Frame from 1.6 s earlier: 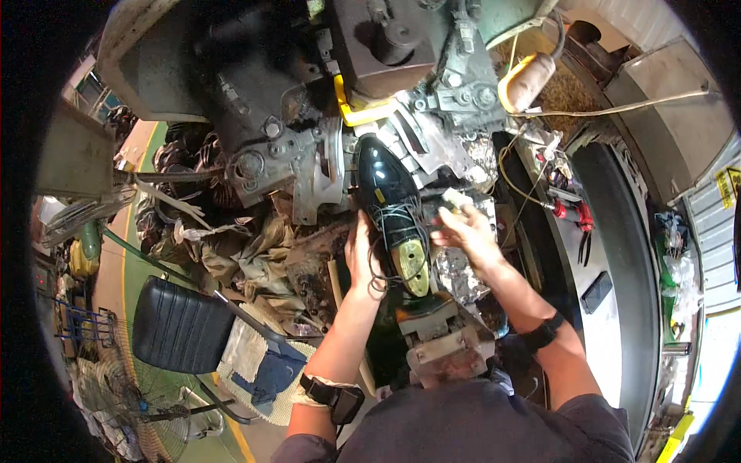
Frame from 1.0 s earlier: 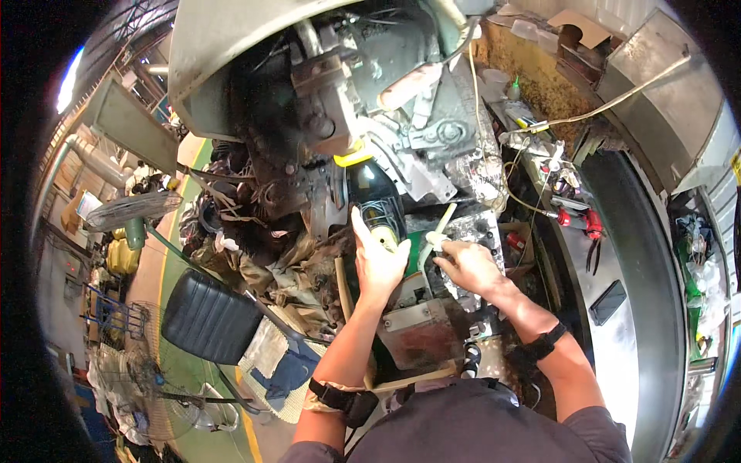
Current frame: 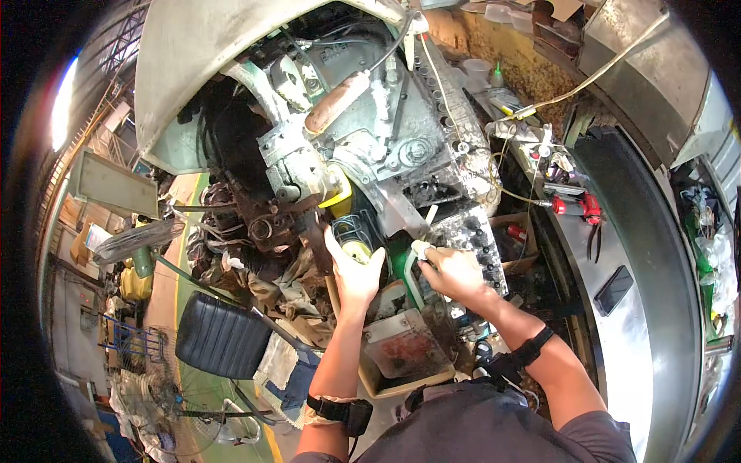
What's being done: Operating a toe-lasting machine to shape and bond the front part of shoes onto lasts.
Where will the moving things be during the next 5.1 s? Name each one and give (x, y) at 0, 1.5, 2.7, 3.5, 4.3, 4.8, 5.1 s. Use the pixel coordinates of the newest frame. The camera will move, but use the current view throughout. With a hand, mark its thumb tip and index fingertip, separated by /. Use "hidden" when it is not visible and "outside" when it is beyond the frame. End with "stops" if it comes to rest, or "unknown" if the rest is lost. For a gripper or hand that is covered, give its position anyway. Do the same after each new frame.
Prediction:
black leather shoe on a last: (355, 229) (354, 234) (347, 240) (486, 350) (639, 352) (653, 445) (659, 438)
left hand: (379, 252)/(327, 225) (381, 254)/(327, 227) (334, 257)/(330, 244) (455, 315)/(505, 289) (624, 302)/(625, 308) (566, 265)/(558, 256) (520, 174)/(506, 164)
right hand: (424, 264)/(429, 259) (428, 261)/(427, 254) (358, 274)/(375, 221) (531, 353)/(498, 345) (625, 381)/(610, 371) (650, 436)/(649, 435) (638, 398)/(642, 400)

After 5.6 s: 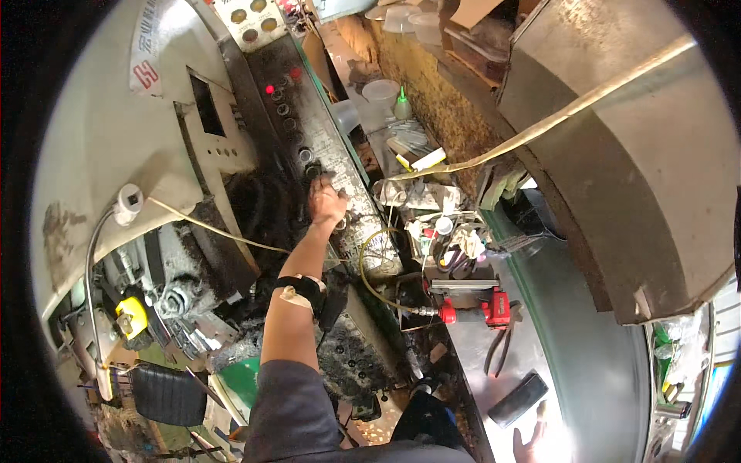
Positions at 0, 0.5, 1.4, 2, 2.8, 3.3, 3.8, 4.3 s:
black leather shoe upper: hidden hidden hidden hidden (531, 388) (543, 387) outside (531, 443)
green shoe last: hidden hidden hidden hidden hidden (593, 327) (540, 446) outside
left hand: (342, 191)/(330, 173) (329, 162)/(306, 142) (294, 123)/(291, 131) (407, 190)/(409, 191) (500, 228)/(501, 209) (571, 336)/(592, 329) outside (563, 410)/(558, 402)
right hand: (517, 427)/(534, 410) (470, 382)/(466, 367) (463, 386)/(457, 364) (458, 384)/(450, 362) (538, 433)/(540, 431) (545, 417)/(547, 418) outside outside

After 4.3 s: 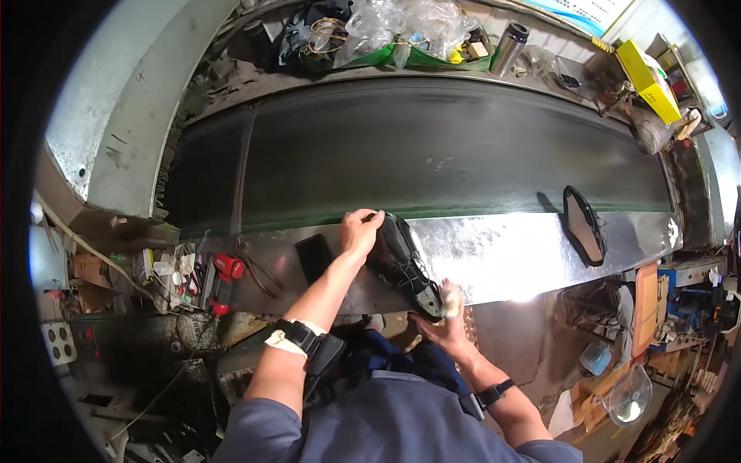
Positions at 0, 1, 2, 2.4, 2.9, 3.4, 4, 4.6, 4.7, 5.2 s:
black leather shoe upper: (404, 264) (362, 362) outside outside outside outside outside outside outside outside
green shoe last: (426, 299) (418, 393) outside outside outside outside outside outside outside outside
left hand: (383, 213)/(377, 213) (321, 317)/(307, 316) outside outside outside outside outside outside outside outside
right hand: (419, 316)/(438, 291) (380, 330)/(375, 320) outside (228, 462)/(219, 446) (227, 455)/(221, 434) (226, 462)/(227, 455) (241, 416)/(240, 400) (248, 432)/(239, 421) (257, 452)/(253, 444) (256, 460)/(252, 454)

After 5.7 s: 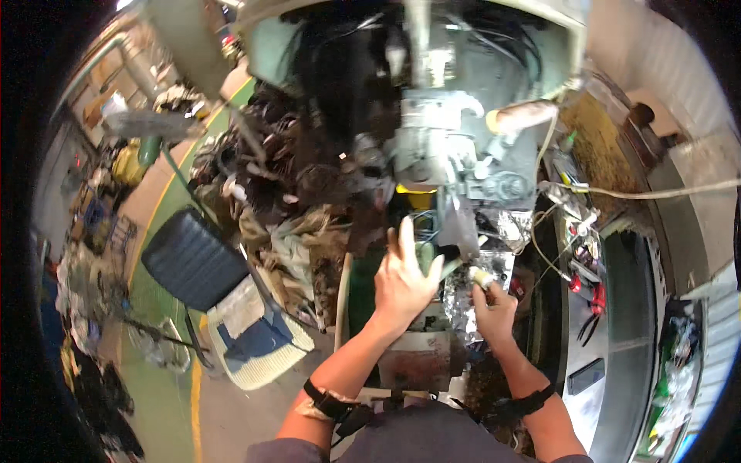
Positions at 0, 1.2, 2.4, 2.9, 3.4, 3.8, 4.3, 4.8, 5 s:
black leather shoe upper: (419, 229) (425, 230) (411, 237) (431, 245) (466, 384) (571, 449) outside outside outside
green shoe last: (425, 257) (424, 257) (418, 266) (439, 263) hidden hidden hidden hidden hidden
left hand: (439, 258)/(404, 216) (431, 262)/(398, 219) (372, 260)/(376, 248) (374, 254)/(377, 242) (451, 376)/(479, 327) (520, 428)/(547, 372) (543, 422)/(555, 402) (556, 338)/(554, 317) (563, 207)/(550, 191)
right hand: (476, 287)/(477, 277) (468, 292)/(471, 286) (402, 284)/(442, 237) (414, 282)/(456, 247) (526, 393)/(550, 353) (535, 437)/(582, 400) outside outside (556, 451)/(572, 448)

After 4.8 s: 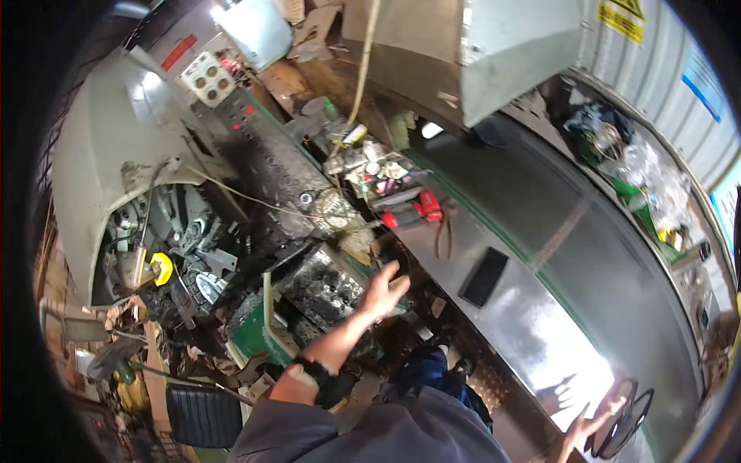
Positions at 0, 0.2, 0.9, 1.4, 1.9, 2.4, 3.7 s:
black leather shoe upper: hidden hidden hidden hidden hidden (523, 146) (577, 306)
left hand: (407, 281)/(396, 264) (326, 179)/(311, 178) (259, 145)/(253, 152) (256, 154)/(253, 154) (397, 188)/(395, 184) (507, 166)/(516, 155) (513, 234)/(532, 223)
right hand: (589, 402)/(611, 402) (542, 360)/(563, 342) (494, 281)/(515, 270) (496, 279)/(519, 270) (517, 339)/(544, 336) (512, 268)/(538, 269) (587, 325)/(597, 331)

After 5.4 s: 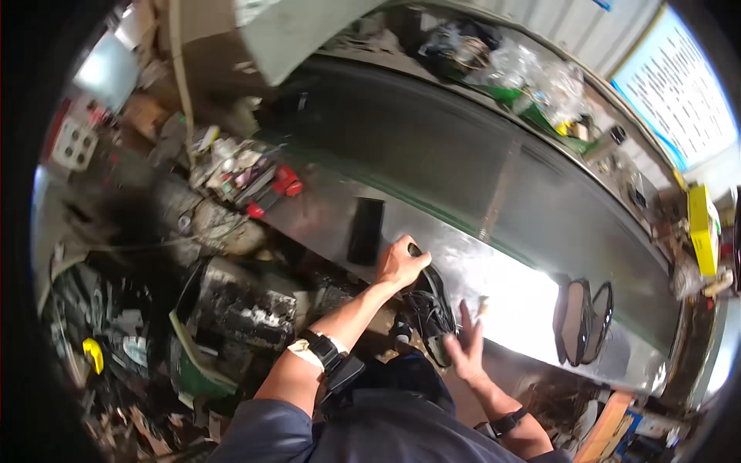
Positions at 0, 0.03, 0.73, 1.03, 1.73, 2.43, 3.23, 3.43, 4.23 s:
black leather shoe upper: (430, 303) (425, 303) (181, 393) (155, 376) (156, 348) (158, 351) (157, 351) (157, 348) (138, 370)
green shoe last: (439, 348) (436, 352) (229, 422) (191, 399) (192, 378) (194, 383) (192, 377) (192, 376) (168, 392)
left hand: (429, 252)/(414, 246) (425, 253)/(409, 247) (138, 385)/(145, 373) (155, 398)/(157, 385) (155, 372)/(162, 371) (170, 369)/(168, 364) (159, 371)/(158, 353) (160, 366)/(159, 350) (163, 385)/(156, 382)
right hand: (440, 338)/(463, 304) (440, 328)/(459, 298) (188, 378)/(190, 366) (160, 366)/(160, 352) (163, 341)/(171, 317) (152, 347)/(159, 326) (162, 343)/(163, 342) (163, 341)/(164, 342) (195, 364)/(192, 352)

